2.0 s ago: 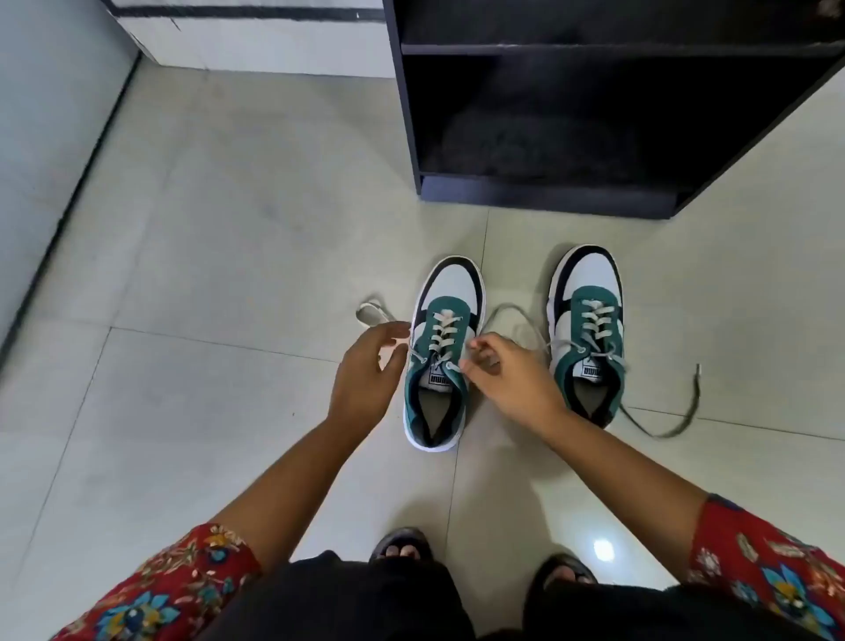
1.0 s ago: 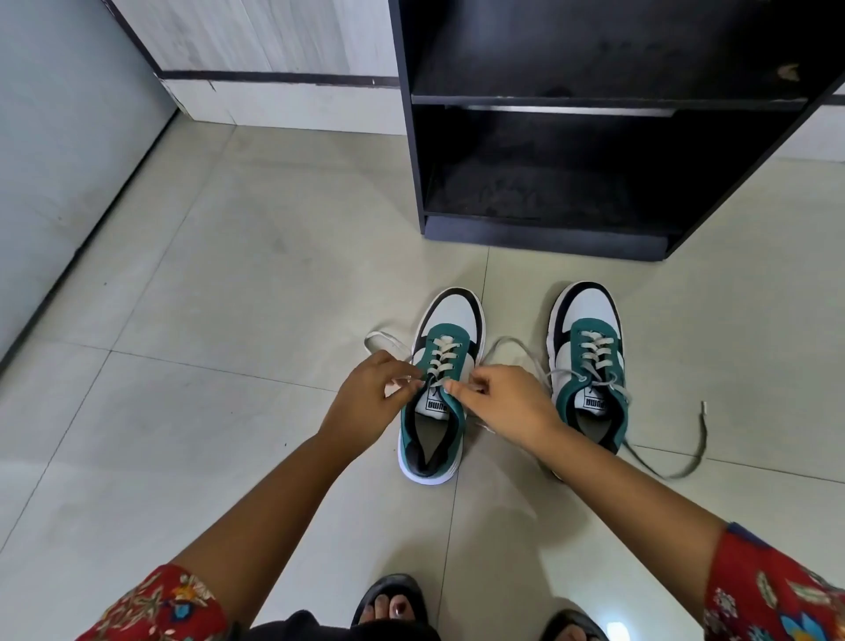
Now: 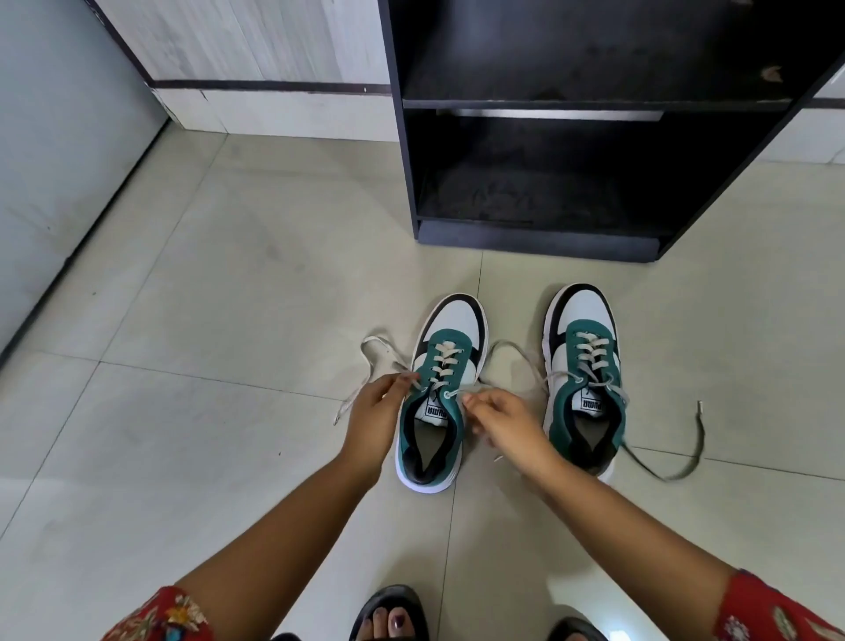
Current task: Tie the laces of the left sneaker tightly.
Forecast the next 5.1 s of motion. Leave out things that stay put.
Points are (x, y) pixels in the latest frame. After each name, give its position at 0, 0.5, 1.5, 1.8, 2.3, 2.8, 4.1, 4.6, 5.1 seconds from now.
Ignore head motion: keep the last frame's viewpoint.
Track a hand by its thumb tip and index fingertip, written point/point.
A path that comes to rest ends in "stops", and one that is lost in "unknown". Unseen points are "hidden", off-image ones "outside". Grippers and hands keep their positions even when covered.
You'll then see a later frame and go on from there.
left hand: (404, 374)/(422, 379) (403, 371)/(414, 391) (442, 368)/(449, 383) (409, 331)/(409, 349) (424, 354)/(425, 400) (400, 321)/(400, 363) (406, 390)/(416, 387) (388, 405)/(390, 406) (384, 394)/(392, 402)
right hand: (463, 392)/(460, 413) (468, 383)/(457, 382) (447, 365)/(441, 366) (432, 395)/(422, 370) (428, 388)/(414, 381) (456, 362)/(447, 373) (465, 390)/(463, 398) (487, 419)/(481, 438) (486, 406)/(478, 423)

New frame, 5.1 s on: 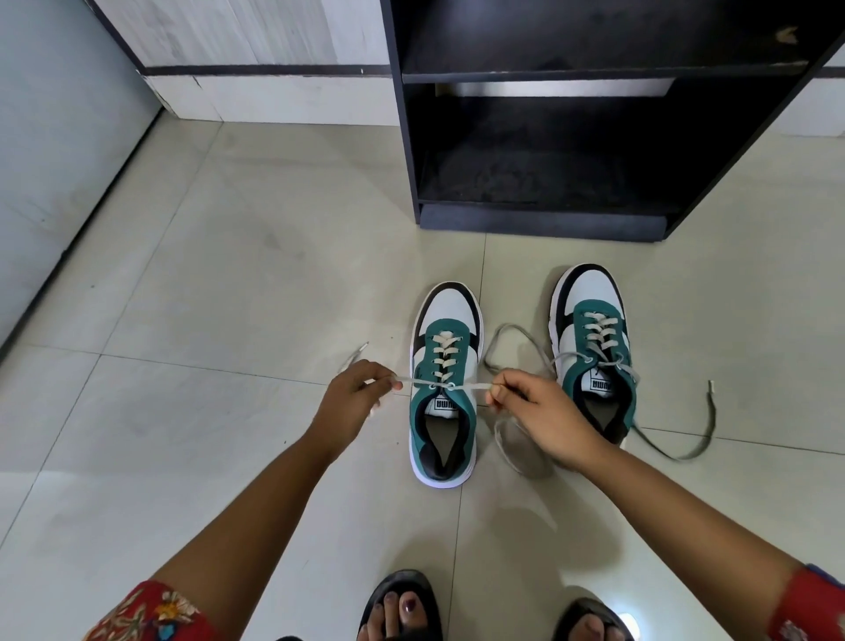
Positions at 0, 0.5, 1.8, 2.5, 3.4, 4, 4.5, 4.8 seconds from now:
left hand: (390, 378)/(398, 386) (405, 366)/(402, 372) (435, 361)/(437, 350) (433, 365)/(426, 371) (397, 352)/(381, 373) (396, 339)/(382, 366) (388, 367)/(400, 378) (392, 347)/(402, 354)
right hand: (494, 387)/(486, 405) (487, 362)/(488, 382) (455, 351)/(449, 358) (434, 382)/(448, 391) (501, 366)/(509, 379) (475, 379)/(488, 396) (487, 377)/(488, 381) (456, 386)/(459, 355)

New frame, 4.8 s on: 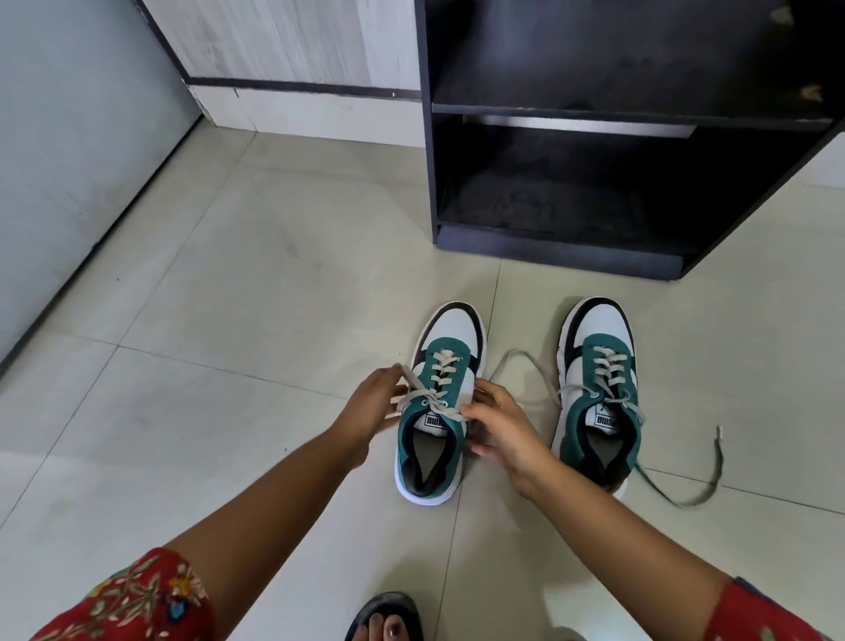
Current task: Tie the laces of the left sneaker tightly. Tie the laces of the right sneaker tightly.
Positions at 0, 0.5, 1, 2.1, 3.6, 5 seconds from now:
green, white and black sneaker: (599, 394) (599, 394) (606, 401) (603, 405) (617, 408) (618, 412)
left hand: (399, 365)/(409, 372) (504, 363)/(517, 347) (574, 393)/(578, 389) (546, 373)/(526, 379) (606, 368)/(604, 383) (587, 348)/(549, 365)
right hand: (460, 409)/(465, 378) (594, 398)/(579, 393) (645, 423)/(639, 403) (657, 430)/(686, 458) (633, 382)/(619, 395) (728, 375)/(747, 415)

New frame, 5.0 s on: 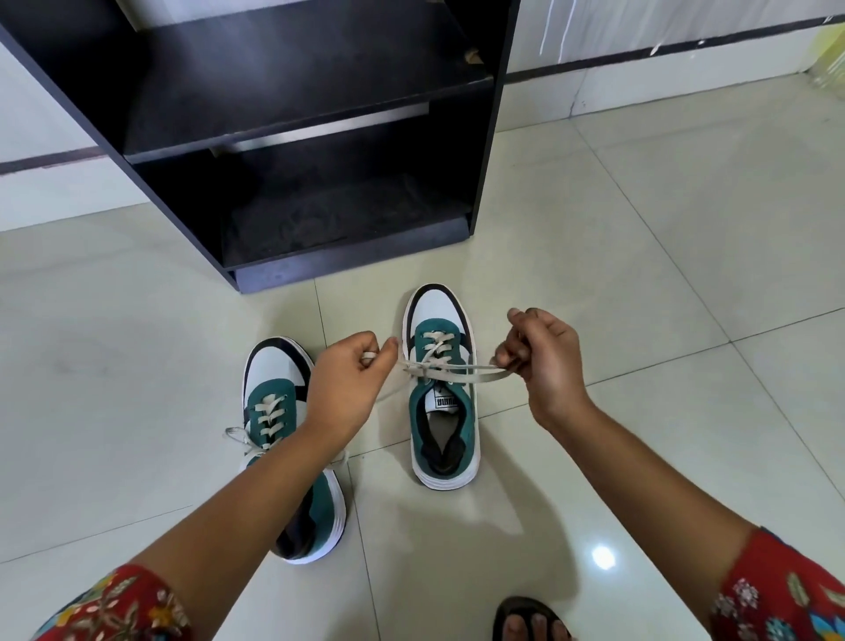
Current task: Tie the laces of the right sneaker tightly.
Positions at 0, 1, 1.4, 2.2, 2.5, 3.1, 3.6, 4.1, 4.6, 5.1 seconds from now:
left hand: (397, 339)/(366, 373) (410, 382)/(409, 381) (417, 380)/(421, 378) (406, 387)/(402, 393) (403, 388)/(401, 396) (391, 364)/(393, 371) (428, 360)/(440, 348) (423, 351)/(424, 356) (437, 362)/(428, 361) (431, 365)/(428, 360)
right hand: (508, 312)/(529, 340) (457, 385)/(461, 386) (465, 377)/(462, 379) (474, 380)/(473, 390) (469, 382)/(473, 398) (481, 349)/(483, 369) (448, 362)/(458, 354) (447, 357)/(448, 358) (449, 354)/(439, 357) (454, 347)/(448, 348)

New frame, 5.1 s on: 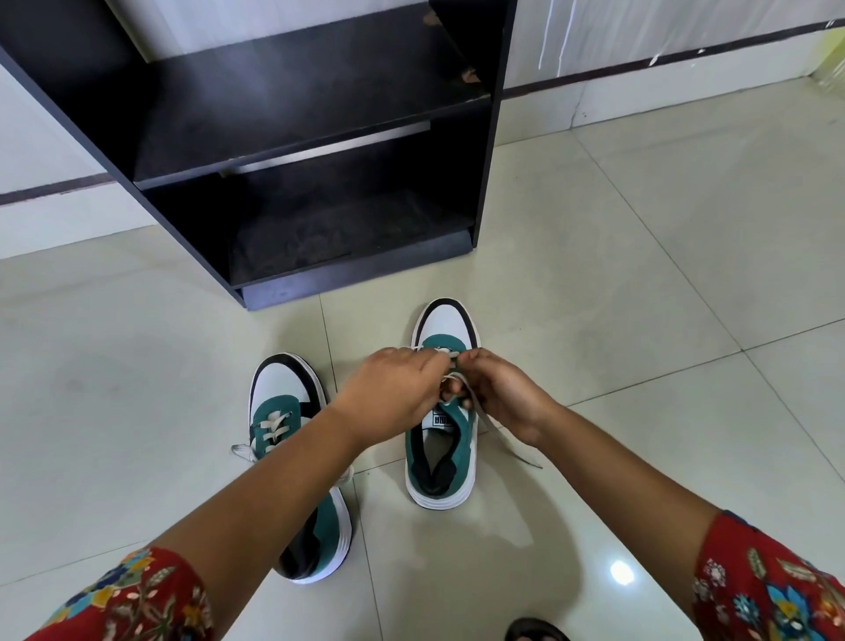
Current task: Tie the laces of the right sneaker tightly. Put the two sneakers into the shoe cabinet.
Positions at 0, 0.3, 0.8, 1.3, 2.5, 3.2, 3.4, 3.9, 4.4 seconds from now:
green, white and black sneaker: (293, 464) (293, 464) (293, 464) (293, 464) (293, 464) (293, 464) (287, 466) (319, 447) (139, 306)
green, white and black sneaker: (442, 403) (442, 401) (441, 404) (440, 403) (442, 404) (434, 414) (433, 417) (398, 419) (315, 214)
left hand: (433, 381)/(430, 375) (428, 369)/(417, 368) (431, 375)/(422, 377) (387, 367)/(399, 371) (397, 390)/(391, 393) (333, 523)/(319, 505) (334, 552)/(287, 505) (353, 533)/(333, 526) (120, 509)/outside
right hand: (456, 362)/(451, 363) (460, 359)/(459, 372) (441, 391)/(450, 394) (492, 366)/(499, 381) (494, 391)/(503, 411) (417, 503)/(425, 440) (422, 508)/(435, 466) (407, 510)/(431, 484) (396, 438)/(441, 378)

